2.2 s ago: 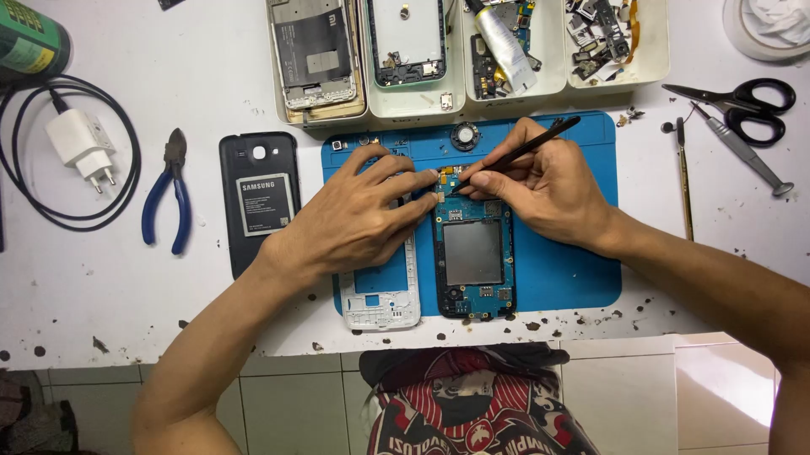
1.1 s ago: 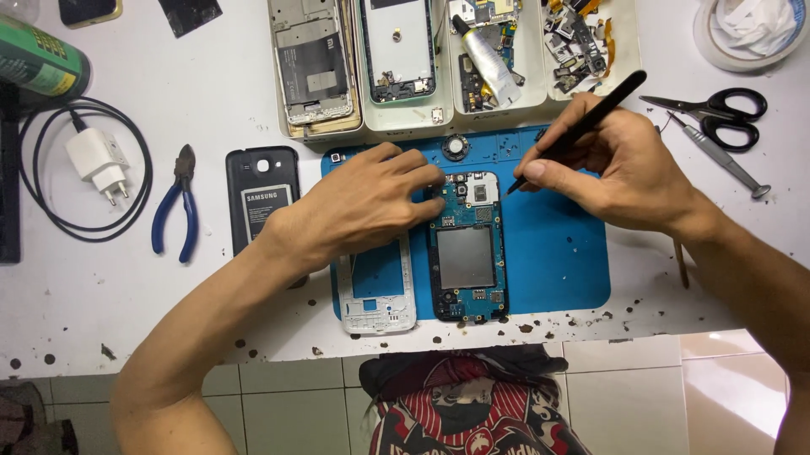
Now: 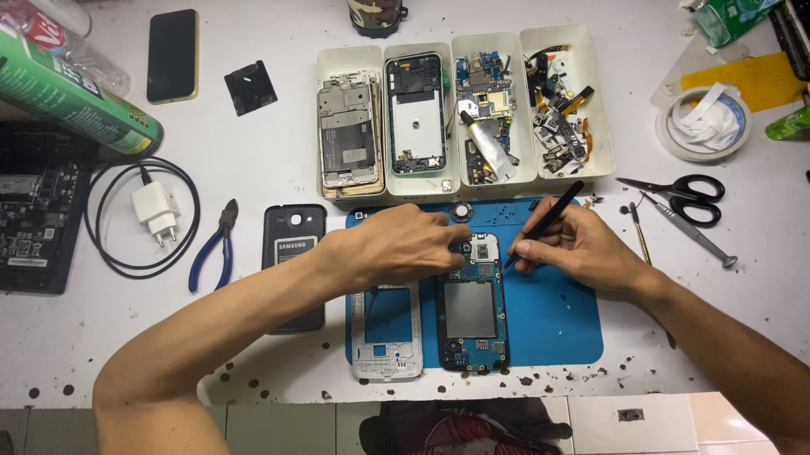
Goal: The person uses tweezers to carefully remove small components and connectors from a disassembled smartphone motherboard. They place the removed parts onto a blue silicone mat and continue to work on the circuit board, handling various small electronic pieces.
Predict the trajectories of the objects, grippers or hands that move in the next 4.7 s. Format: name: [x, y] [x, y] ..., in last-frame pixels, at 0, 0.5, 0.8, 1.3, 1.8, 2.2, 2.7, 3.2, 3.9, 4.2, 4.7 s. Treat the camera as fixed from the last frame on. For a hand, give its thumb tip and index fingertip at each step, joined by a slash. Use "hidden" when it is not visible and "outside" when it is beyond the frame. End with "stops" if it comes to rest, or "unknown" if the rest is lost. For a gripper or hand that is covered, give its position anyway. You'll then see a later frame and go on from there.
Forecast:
black tweezers: [547, 221] [543, 222] [544, 222] [544, 220] [544, 221] [544, 221] [543, 215] [545, 215] [545, 217] [545, 217] [587, 205]
left hand: [432, 246]/[458, 261] [440, 245]/[442, 257] [442, 251]/[429, 254] [423, 263]/[449, 255] [412, 264]/[434, 254] [410, 273]/[434, 257] [417, 280]/[433, 259] [421, 280]/[434, 260] stops
right hand: [522, 248]/[518, 231] [523, 249]/[520, 232] [520, 249]/[529, 238] [521, 251]/[525, 236] [521, 251]/[526, 238] [522, 253]/[526, 238] [522, 246]/[525, 234] [524, 246]/[524, 235] [522, 247]/[523, 235] [522, 248]/[523, 235] [560, 246]/[563, 226]

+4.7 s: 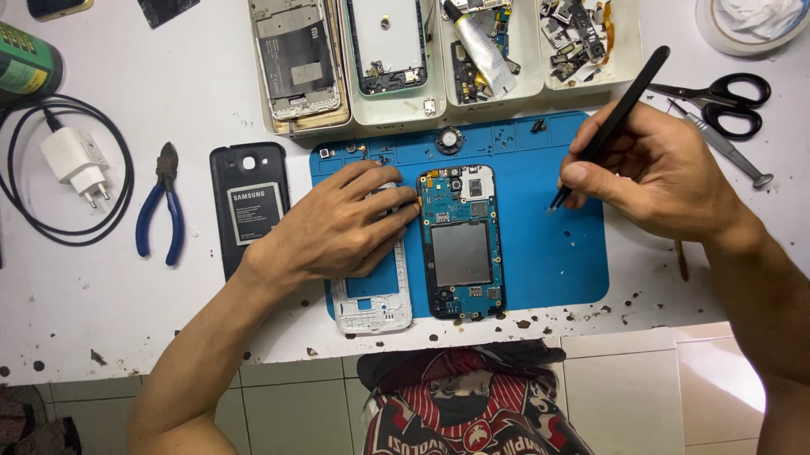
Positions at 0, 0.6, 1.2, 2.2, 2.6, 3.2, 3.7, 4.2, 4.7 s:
black tweezers: [610, 126] [598, 164] [575, 170] [528, 218] stops
thin brass blade tool: [681, 259] [681, 259] [681, 259] [681, 259] [681, 259] [676, 207] [699, 176] [693, 146] [688, 152]
left hand: [407, 231]/[420, 207] [440, 254]/[452, 198] [447, 259]/[454, 200] [422, 231]/[418, 201] [397, 207]/[391, 178] [390, 202]/[385, 177] [376, 197]/[370, 170] [376, 197]/[368, 170] [384, 196]/[385, 182]
right hand: [569, 180]/[574, 154] [548, 210]/[555, 180] [535, 215]/[540, 183] [523, 252]/[510, 180] [650, 228]/[689, 186] [666, 223]/[678, 221] [692, 197]/[700, 191] [690, 169]/[702, 161] [533, 224]/[554, 191]

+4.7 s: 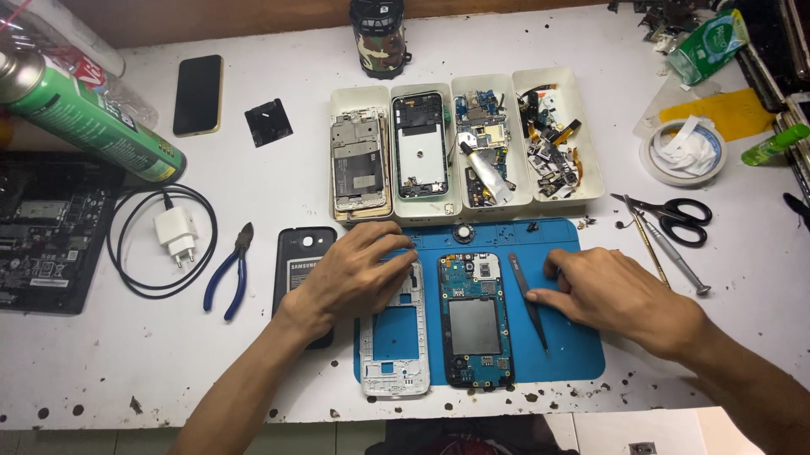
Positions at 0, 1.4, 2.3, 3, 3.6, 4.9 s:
black tweezers: [528, 298] [544, 231] [547, 240] [548, 234] [549, 234] [546, 241]
left hand: [412, 267]/[415, 256] [434, 295]/[441, 273] [442, 304]/[445, 270] [439, 308]/[440, 277] [441, 308]/[442, 277] [442, 307]/[435, 282]
right hand: [533, 303]/[550, 278] [534, 278]/[531, 246] [532, 281]/[532, 258] [532, 271]/[532, 252] [530, 264]/[525, 250] [526, 272]/[522, 256]

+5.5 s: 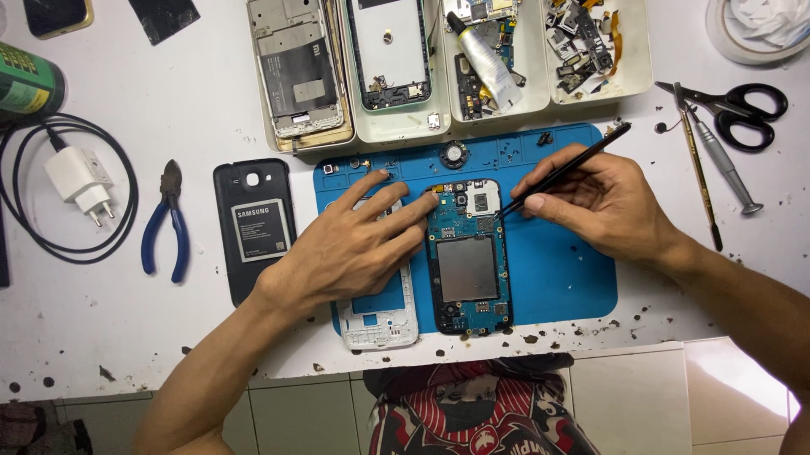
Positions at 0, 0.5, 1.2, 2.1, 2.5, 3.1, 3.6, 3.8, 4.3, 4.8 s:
left hand: [418, 243]/[415, 232] [422, 248]/[413, 233] [424, 256]/[427, 224] [422, 258]/[427, 221] [423, 258]/[424, 224] [423, 257]/[422, 224] [420, 236]/[422, 210] [413, 218]/[422, 192] [420, 238]/[427, 219] [421, 237]/[422, 220]
right hand: [533, 206]/[527, 183] [532, 205]/[528, 184] [533, 205]/[529, 182] [535, 201]/[530, 180] [536, 200]/[533, 179] [536, 201]/[531, 180] [533, 206]/[529, 185] [533, 205]/[528, 186] [534, 205]/[529, 185] [530, 214]/[525, 201]

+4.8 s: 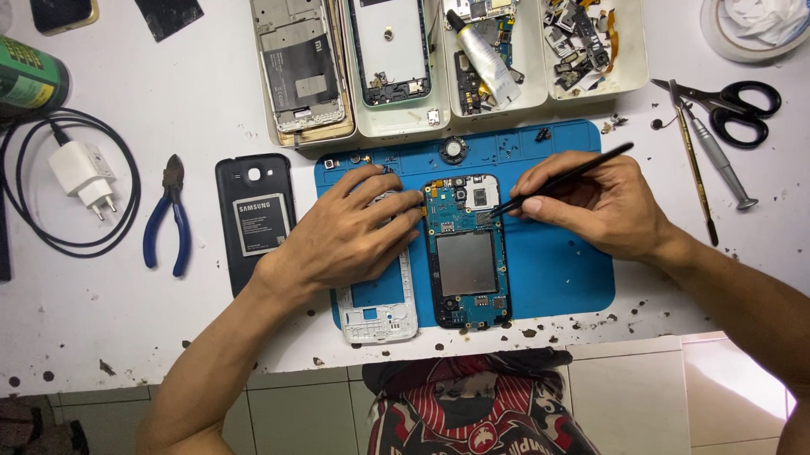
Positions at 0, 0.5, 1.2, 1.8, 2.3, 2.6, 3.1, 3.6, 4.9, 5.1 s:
black tweezers: [561, 179] [514, 199] [534, 172] [517, 193] [517, 194] [517, 194] [517, 195] [520, 195] [503, 222] [505, 222]
left hand: [421, 230]/[421, 214] [419, 234]/[432, 217] [426, 253]/[439, 212] [423, 249]/[427, 216] stops
right hand: [529, 208]/[523, 195] [479, 202]/[470, 195] [502, 183]/[504, 173] [487, 196]/[481, 193] [486, 196]/[477, 193] [486, 197]/[477, 192] [485, 198]/[476, 196] [490, 198]/[482, 192] [483, 218]/[468, 218] [478, 218]/[467, 218]

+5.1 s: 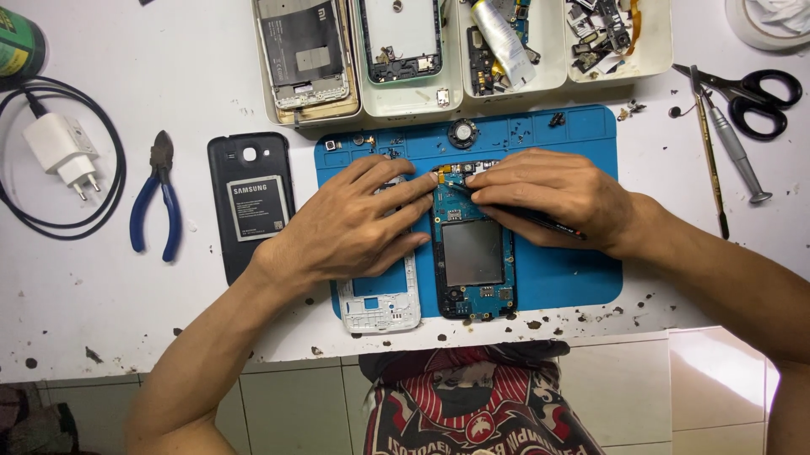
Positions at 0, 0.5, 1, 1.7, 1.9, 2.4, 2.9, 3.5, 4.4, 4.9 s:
black tweezers: [516, 210] [519, 207] [520, 210] [524, 202] [523, 202] [520, 208] [522, 210] [545, 197] [550, 172] [555, 164]
left hand: [432, 237]/[432, 205] [433, 237]/[433, 204] [432, 240]/[430, 206] [432, 242]/[430, 206] [431, 242]/[431, 206] [431, 241]/[431, 204] [432, 241]/[432, 204] [432, 241]/[430, 208] [432, 241]/[426, 213] [433, 245]/[421, 224]
right hand: [487, 206]/[477, 206] [485, 200]/[477, 202] [491, 200]/[473, 207] [489, 194]/[477, 195] [488, 196]/[478, 200] [486, 199]/[475, 206] [485, 204]/[475, 208] [494, 195]/[492, 195] [503, 169]/[502, 158] [505, 161]/[508, 150]

